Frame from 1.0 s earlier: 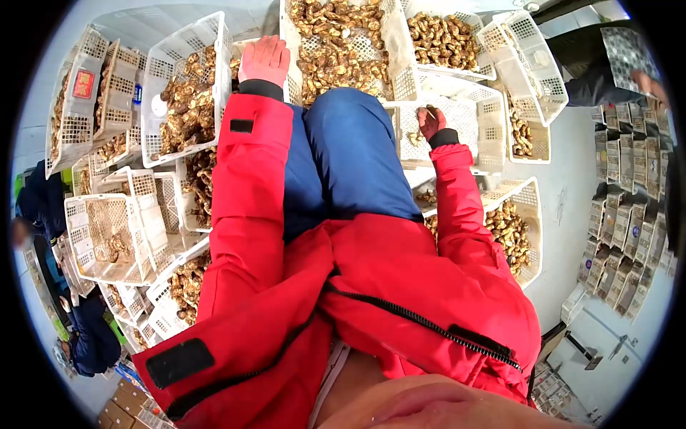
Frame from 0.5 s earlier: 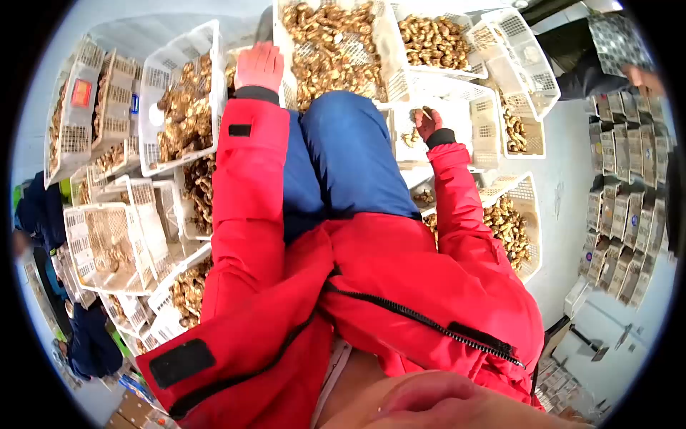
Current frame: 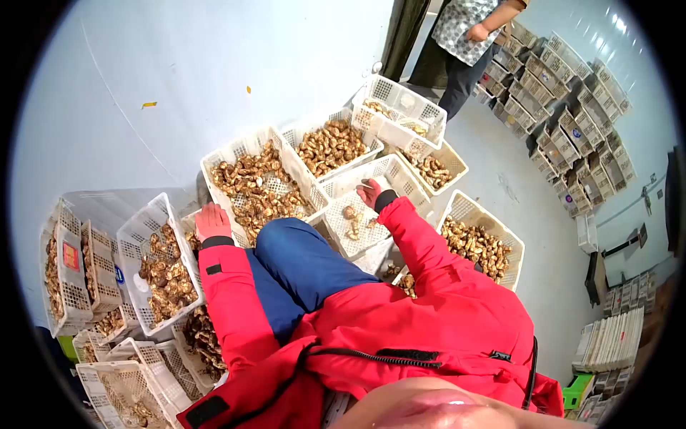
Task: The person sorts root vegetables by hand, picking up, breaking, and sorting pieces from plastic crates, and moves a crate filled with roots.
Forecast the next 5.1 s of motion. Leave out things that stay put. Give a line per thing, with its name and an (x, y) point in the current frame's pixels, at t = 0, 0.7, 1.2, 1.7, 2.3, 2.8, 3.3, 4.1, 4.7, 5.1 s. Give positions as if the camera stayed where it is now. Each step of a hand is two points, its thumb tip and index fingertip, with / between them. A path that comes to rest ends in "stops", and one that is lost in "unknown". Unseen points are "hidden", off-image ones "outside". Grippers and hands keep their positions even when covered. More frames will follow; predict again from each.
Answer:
white plastic crate heaped with roots: (225, 411) (225, 411) (225, 411) (225, 411) (225, 411) (225, 411) (225, 411) (225, 411) (241, 428) (191, 392)
small thin pale knife: (367, 186) (362, 194) (327, 185) hidden hidden hidden hidden hidden hidden hidden
left hand: (195, 215)/(203, 205) (194, 218)/(202, 205) (190, 219)/(199, 208) (192, 217)/(198, 206) (193, 212)/(200, 201) (193, 211)/(202, 202) (195, 211)/(202, 205) outside outside outside
right hand: (368, 182)/(361, 181) (365, 189)/(358, 190) (331, 182)/(324, 183) (266, 212)/(259, 206) (263, 196)/(259, 197) (257, 193)/(254, 191) (269, 189)/(266, 186) (199, 378)/(187, 366) (221, 364)/(215, 363) (189, 315)/(179, 310)

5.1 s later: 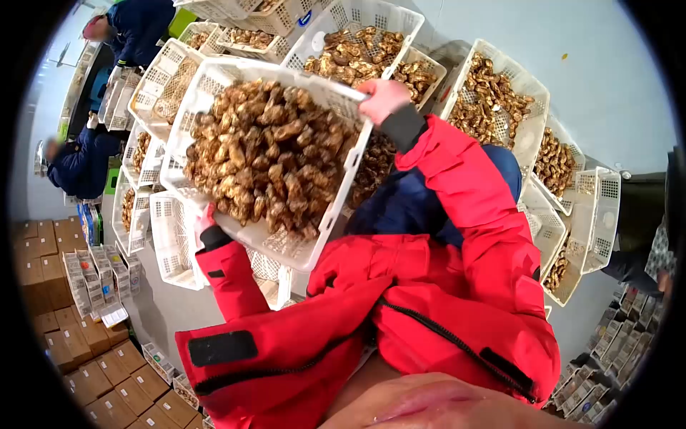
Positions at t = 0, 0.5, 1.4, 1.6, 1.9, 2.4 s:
white plastic crate heaped with roots: (270, 156) (350, 48) (365, 24) (379, 17) (384, 14) (376, 19)
left hand: (220, 207)/(218, 209) (300, 69)/(290, 71) (315, 47)/(312, 49) (328, 94)/(324, 101) (343, 89)/(323, 96) (348, 92)/(333, 94)
right hand: (366, 112)/(359, 98) (437, 22)/(445, 13) (433, 12)/(443, 20) (432, 27)/(437, 36) (432, 32)/(439, 41) (437, 45)/(444, 47)

